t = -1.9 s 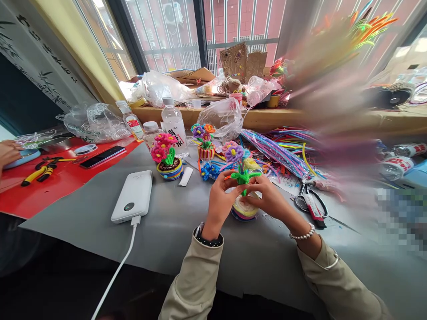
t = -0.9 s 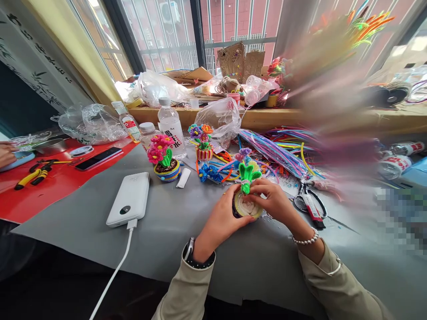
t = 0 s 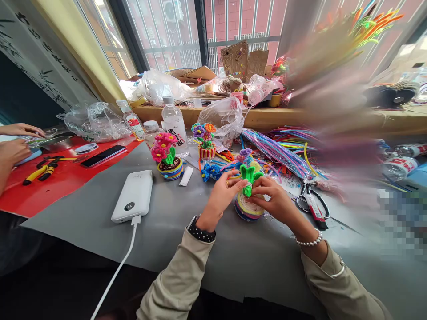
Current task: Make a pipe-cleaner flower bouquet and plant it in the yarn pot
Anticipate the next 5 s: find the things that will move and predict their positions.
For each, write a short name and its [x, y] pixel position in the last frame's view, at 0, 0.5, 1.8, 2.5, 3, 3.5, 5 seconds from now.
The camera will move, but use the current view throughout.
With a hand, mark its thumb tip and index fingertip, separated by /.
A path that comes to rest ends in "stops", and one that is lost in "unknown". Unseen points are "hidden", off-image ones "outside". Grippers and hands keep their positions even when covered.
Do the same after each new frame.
multicolored pipe-cleaner flower bouquet: [248, 172] [245, 166] [246, 165] [250, 166] [254, 167] [273, 157] [276, 165]
left hand: [247, 182]/[240, 174] [252, 182]/[248, 177] [252, 184]/[250, 178] [251, 195]/[247, 184] [252, 199]/[249, 189] [256, 209]/[254, 198] [260, 216]/[253, 203]
right hand: [247, 198]/[246, 199] [247, 196]/[251, 201] [249, 192]/[247, 189] [249, 191]/[250, 188] [253, 189]/[251, 185] [264, 180]/[264, 182] [259, 186]/[261, 183]

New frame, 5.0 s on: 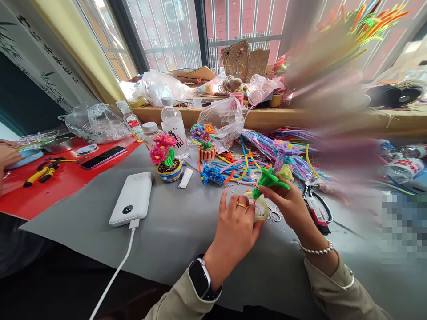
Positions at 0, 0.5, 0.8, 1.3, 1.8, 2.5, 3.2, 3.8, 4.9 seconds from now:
multicolored pipe-cleaner flower bouquet: [278, 168] [278, 168] [279, 171] [270, 164] [264, 165] [265, 163] [266, 166] [262, 168] [258, 177]
left hand: [261, 219]/[254, 207] [256, 203]/[258, 202] [253, 200]/[256, 204] [253, 201]/[256, 201] [253, 202]/[254, 203] [261, 219]/[249, 209] stops
right hand: [260, 189]/[262, 186] [257, 197]/[257, 189] [253, 199]/[257, 197] [253, 195]/[262, 195] [253, 195]/[258, 194] [251, 193]/[257, 194] [254, 198]/[255, 197] [251, 193]/[255, 195] [252, 196]/[263, 205]

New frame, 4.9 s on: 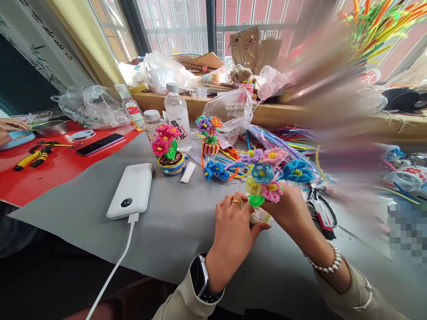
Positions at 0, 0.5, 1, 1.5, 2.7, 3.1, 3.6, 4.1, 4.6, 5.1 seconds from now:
multicolored pipe-cleaner flower bouquet: [267, 177] [269, 172] [275, 172] [269, 176] [270, 175] [270, 172] [266, 169] [263, 170] [262, 175] [273, 175]
left hand: [267, 223]/[254, 213] [269, 225]/[254, 212] [254, 203]/[251, 209] [251, 204]/[252, 206] [252, 207]/[253, 209] [251, 209]/[253, 210] [251, 209]/[253, 209] [248, 208]/[254, 210] [251, 208]/[250, 200] [259, 201]/[260, 190]
right hand: [259, 196]/[270, 206] [260, 199]/[266, 202] [259, 198]/[268, 200] [259, 197]/[272, 199] [256, 199]/[263, 200] [258, 198]/[261, 200] [257, 201]/[263, 206] [256, 202]/[262, 206] [259, 203]/[257, 205] [258, 202]/[253, 197]

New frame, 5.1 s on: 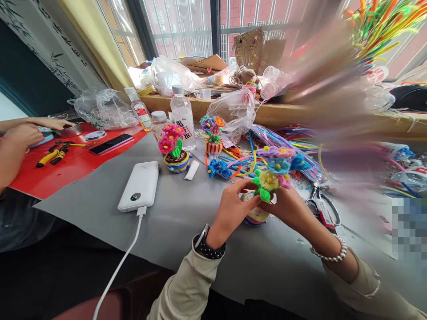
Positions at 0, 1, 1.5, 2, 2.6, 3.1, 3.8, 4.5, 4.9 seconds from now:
multicolored pipe-cleaner flower bouquet: [274, 172] [264, 170] [267, 172] [257, 171] [259, 174] [260, 175] [267, 176] [266, 178] [270, 175]
left hand: [259, 197]/[261, 187] [259, 197]/[256, 192] [259, 198]/[256, 192] [257, 198]/[255, 190] [256, 199]/[256, 191] [256, 199]/[257, 190] [256, 200]/[257, 194] [256, 201]/[258, 196] [260, 205]/[260, 194]
right hand: [259, 199]/[254, 194] [258, 199]/[259, 201] [259, 201]/[260, 200] [259, 199]/[258, 202] [258, 200]/[261, 206] [260, 201]/[259, 199] [263, 200]/[261, 202] [263, 198]/[260, 191] [262, 197]/[264, 198]

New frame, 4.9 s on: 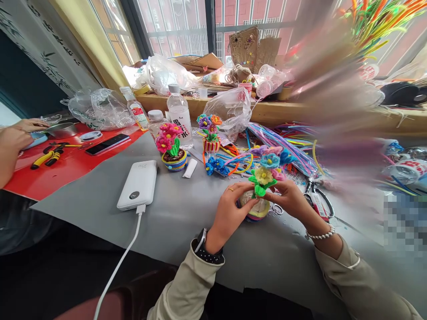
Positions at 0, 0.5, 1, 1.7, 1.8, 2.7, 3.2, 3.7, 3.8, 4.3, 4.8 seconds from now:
multicolored pipe-cleaner flower bouquet: [266, 171] [266, 172] [264, 172] [267, 174] [266, 174] [265, 178] [264, 177] [264, 180] stops
left hand: [257, 200]/[257, 189] [267, 217]/[248, 183] [268, 217]/[247, 182] [268, 217]/[248, 183] [268, 215]/[247, 183] [268, 216]/[248, 184] [256, 202]/[252, 189] [254, 199]/[255, 192] [254, 200]/[255, 193] [258, 200]/[256, 193] [257, 199]/[256, 198]

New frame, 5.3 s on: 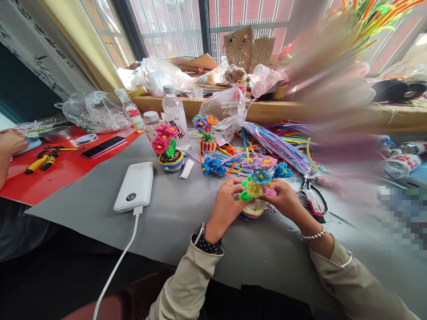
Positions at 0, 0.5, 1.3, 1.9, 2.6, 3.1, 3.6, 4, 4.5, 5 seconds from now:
multicolored pipe-cleaner flower bouquet: [258, 180] [257, 180] [251, 176] [254, 171] [268, 157] [271, 162] [270, 164] [271, 163] [265, 164] [273, 163]
striped yarn pot with white filling: [253, 208] [253, 208] [252, 206] [252, 196] [264, 179] [266, 183] [267, 194] [267, 194] [265, 189] [266, 189]
left hand: [254, 197]/[252, 196] [254, 197]/[253, 195] [255, 198]/[250, 186] [264, 207]/[248, 179] [276, 191]/[258, 161] [278, 199]/[259, 166] [271, 188]/[260, 166] [268, 183]/[262, 167] [277, 204]/[266, 176] [275, 203]/[262, 172]
right hand: [254, 193]/[253, 196] [253, 194]/[253, 196] [256, 196]/[250, 191] [268, 187]/[261, 183] [270, 178]/[268, 168] [267, 183]/[262, 177] [268, 182]/[262, 180] [272, 186]/[268, 181] [266, 186]/[262, 177] [265, 184]/[263, 179]

